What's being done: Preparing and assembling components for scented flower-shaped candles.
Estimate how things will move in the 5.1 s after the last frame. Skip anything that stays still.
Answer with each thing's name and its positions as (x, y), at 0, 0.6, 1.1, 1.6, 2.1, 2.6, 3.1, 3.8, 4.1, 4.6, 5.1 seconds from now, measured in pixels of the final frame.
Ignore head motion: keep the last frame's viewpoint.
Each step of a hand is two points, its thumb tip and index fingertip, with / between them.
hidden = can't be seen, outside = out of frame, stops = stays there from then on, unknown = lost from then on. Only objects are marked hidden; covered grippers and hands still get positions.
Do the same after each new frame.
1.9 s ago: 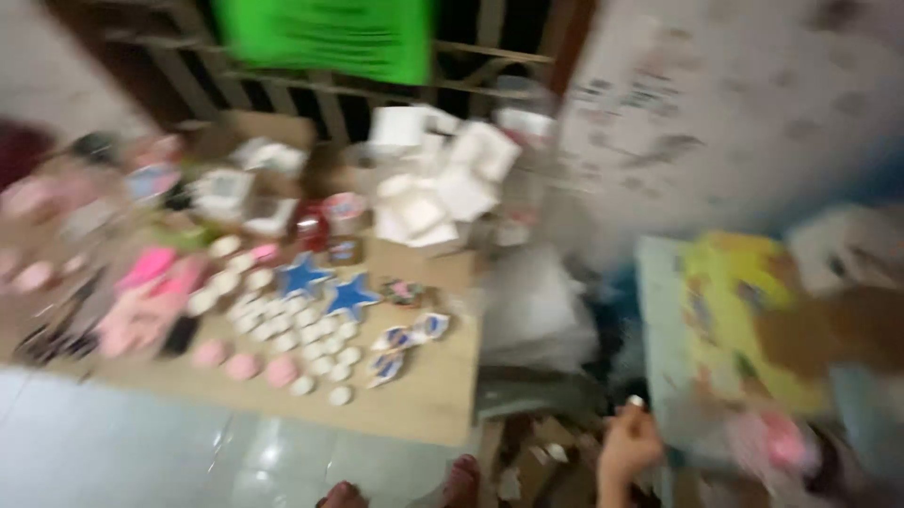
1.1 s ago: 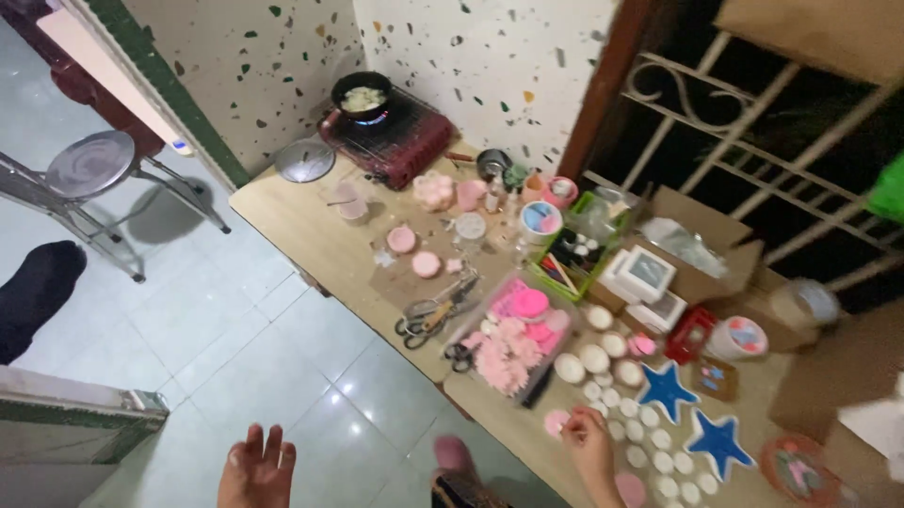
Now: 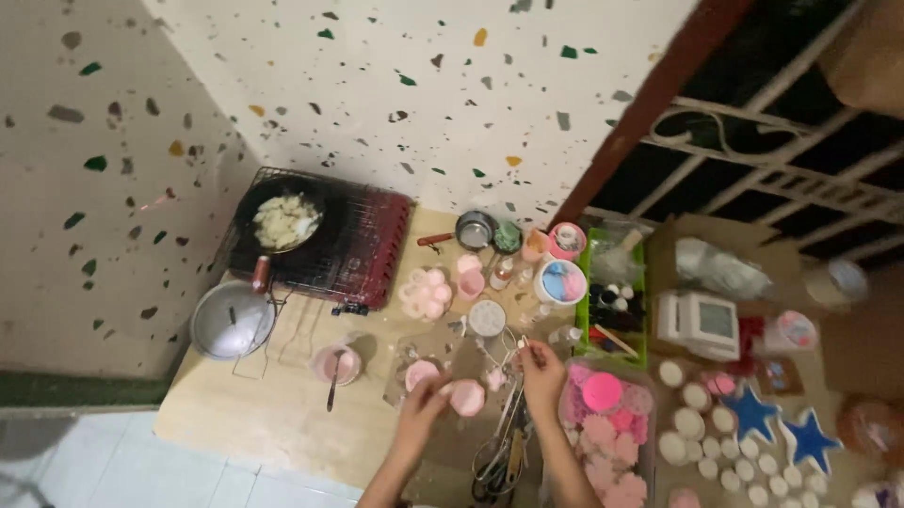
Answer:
white candle wick with metal tab: (510, 349) (429, 335) (415, 353) (382, 336) (353, 339) (364, 327) (369, 322) (393, 341) (412, 342) (388, 327) (376, 294)
white candle wick: hidden hidden hidden hidden hidden (421, 335) (416, 339) (370, 298) (380, 310) (428, 354) (515, 207)
left hand: (442, 389)/(443, 372) (404, 344)/(410, 352) (375, 351)/(377, 355) (367, 325)/(392, 322) (345, 324)/(368, 323) (341, 311)/(367, 305) (339, 306)/(369, 296) (365, 324)/(414, 327) (387, 331)/(429, 310) (391, 329)/(410, 310) (364, 307)/(364, 288)
right hand: (524, 344)/(523, 339) (460, 335)/(456, 331) (460, 355)/(459, 356) (409, 354)/(400, 358) (421, 316)/(429, 308) (439, 309)/(437, 310) (424, 337)/(422, 332) (424, 341)/(412, 336) (431, 358)/(420, 355) (430, 369)/(428, 378) (513, 215)/(516, 221)

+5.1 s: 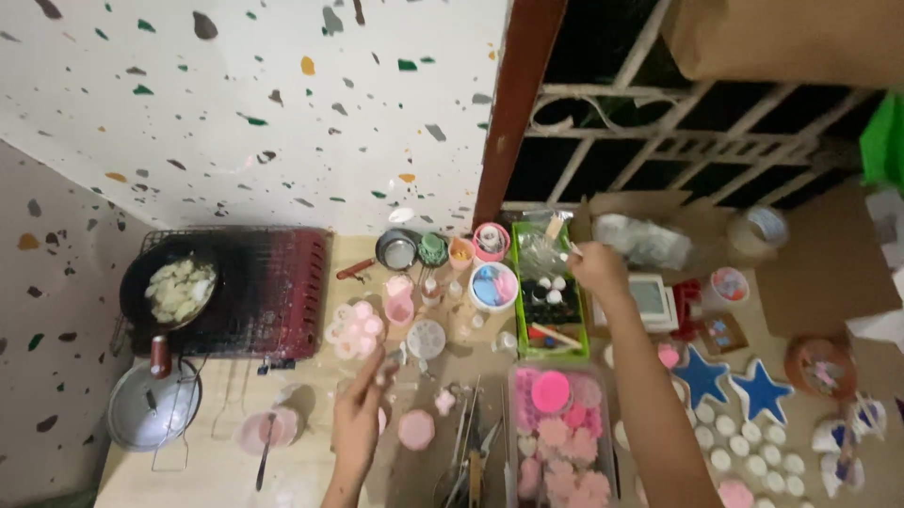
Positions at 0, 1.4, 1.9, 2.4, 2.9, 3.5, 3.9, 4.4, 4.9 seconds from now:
white candle wick with metal tab: (390, 361) (389, 457) (337, 435) outside outside outside outside outside outside
left hand: (374, 380)/(378, 351) (369, 441)/(321, 385) (329, 457)/(339, 461) outside/(355, 498) outside/(358, 486) outside/(351, 496) outside outside outside
right hand: (568, 259)/(571, 265) (409, 480)/(403, 475) outside (541, 506)/outside outside outside outside outside outside

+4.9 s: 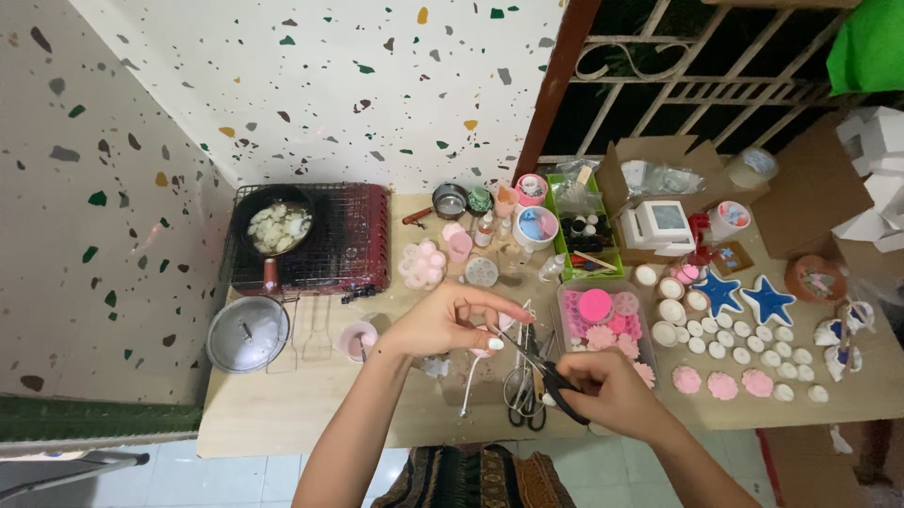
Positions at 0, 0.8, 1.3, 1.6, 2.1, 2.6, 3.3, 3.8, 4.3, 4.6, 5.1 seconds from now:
black-handled scissors: (549, 377) (560, 383) (536, 367) (544, 340) (519, 323) (529, 317) (551, 344) (544, 345) stops
white candle wick with metal tab: (484, 349) (486, 342) (487, 339) (492, 308) (490, 306) (500, 299) (485, 307) (493, 309) stops
left hand: (500, 352)/(526, 317) (479, 375)/(480, 361) (483, 316)/(479, 290) (485, 281)/(481, 254) (486, 278)/(478, 253) (480, 296)/(470, 273) (477, 303)/(505, 272) (486, 315)/(518, 281) (485, 316)/(519, 280) (482, 319)/(519, 281) (482, 315)/(514, 292)
right hand: (555, 394)/(563, 397) (562, 388)/(562, 401) (545, 385)/(549, 374) (528, 351)/(533, 342) (495, 332)/(505, 325) (501, 325)/(514, 322) (553, 362)/(556, 358) (547, 365)/(554, 367) (544, 364)/(559, 368) (545, 361)/(553, 368) (547, 363)/(550, 367)

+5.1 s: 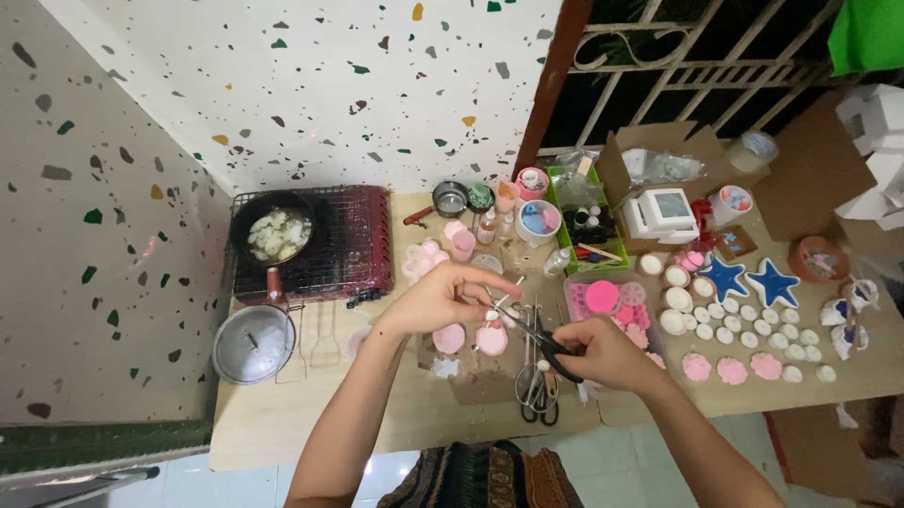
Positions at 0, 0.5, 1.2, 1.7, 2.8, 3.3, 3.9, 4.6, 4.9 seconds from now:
black-handled scissors: (545, 344) (549, 360) (549, 389) hidden (553, 369) stops
pink silicone flower mold: (448, 337) (448, 337) (448, 337) (448, 337) (448, 337) (448, 337) (448, 337) (434, 330) (425, 292)
white candle wick with metal tab: (496, 309) (490, 319) (485, 351) (501, 354) hidden hidden hidden hidden hidden
left hand: (484, 319)/(516, 294) (480, 325)/(513, 294) (481, 338)/(480, 288) (500, 348)/(488, 301) (466, 279)/(452, 260) (417, 397)/(416, 405) (414, 382)/(406, 371) (426, 328)/(419, 325) (420, 300)/(409, 289)
right hand: (551, 362)/(555, 366) (541, 369)/(553, 374) (550, 392)/(569, 396) (538, 348)/(538, 341) (514, 249)/(510, 245) (528, 177)/(531, 174) (494, 311)/(489, 308) (456, 364)/(457, 363) (479, 337)/(473, 330)

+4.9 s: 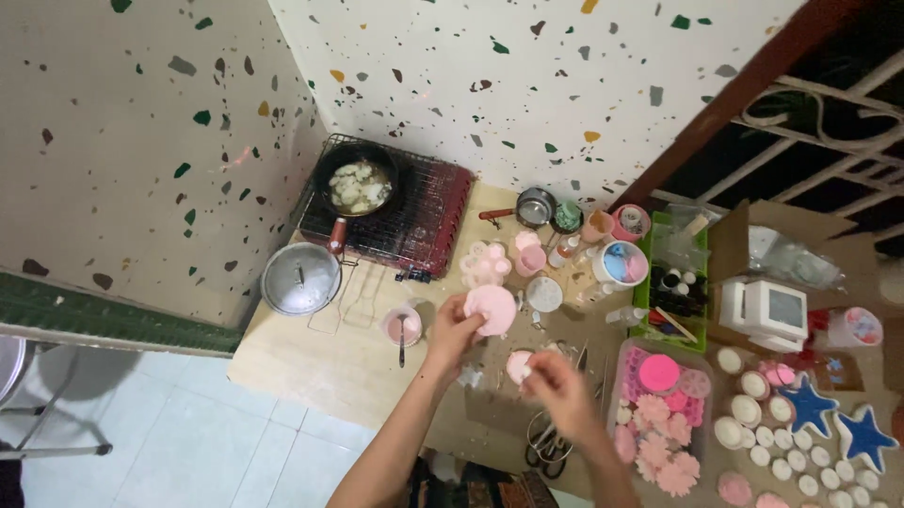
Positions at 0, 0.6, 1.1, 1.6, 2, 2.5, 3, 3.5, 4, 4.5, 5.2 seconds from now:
pink silicone flower mold: (490, 309) (538, 336) (555, 345) (557, 347) (565, 354) (564, 356) (570, 351) (578, 351) (568, 342) (548, 330) (524, 321)
left hand: (482, 316)/(475, 299) (524, 333)/(528, 311) (543, 344)/(543, 319) (545, 355)/(544, 311) (546, 357)/(549, 309) (546, 353)/(546, 312) (555, 368)/(534, 313) (556, 373)/(529, 326) (544, 343)/(554, 330) (520, 324)/(532, 322) (512, 325)/(509, 319)
right hand: (530, 378)/(525, 369) (574, 346)/(575, 331) (580, 348)/(582, 337) (570, 368)/(565, 350) (580, 375)/(583, 365) (593, 378)/(599, 363) (576, 364)/(590, 360) (578, 362)/(589, 353) (568, 364)/(575, 355) (561, 342)/(564, 324) (529, 331)/(530, 320)

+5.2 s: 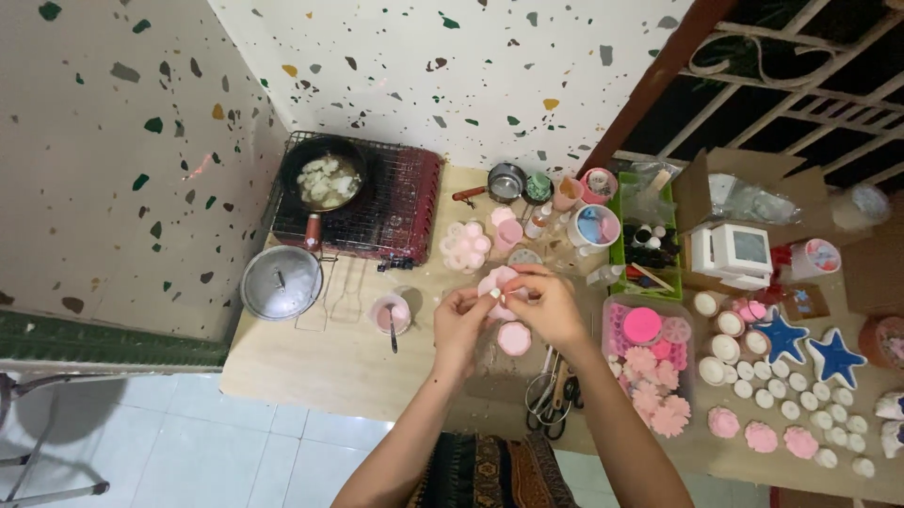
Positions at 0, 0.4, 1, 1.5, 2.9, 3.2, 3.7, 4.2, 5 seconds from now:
pink silicone flower mold: (501, 289) (503, 291) (500, 301) (495, 288) (479, 296) stops
metal spoon: (391, 330) (391, 330) (391, 330) (391, 330) (380, 307) (333, 165) (316, 160) (302, 155) (309, 153)
left hand: (491, 296)/(488, 291) (498, 299)/(494, 292) (498, 307)/(493, 301) (482, 294)/(483, 291) (349, 382)/(354, 387) (304, 369)/(310, 372) (291, 335)/(298, 337) (298, 327)/(306, 325) (299, 332)/(304, 333)
right hand: (508, 299)/(507, 289) (511, 301)/(512, 293) (505, 314)/(506, 302) (498, 297)/(500, 287) (397, 314)/(391, 305) (367, 171)/(370, 167) (341, 168)/(339, 166) (325, 173)/(325, 165) (334, 170)/(336, 162)

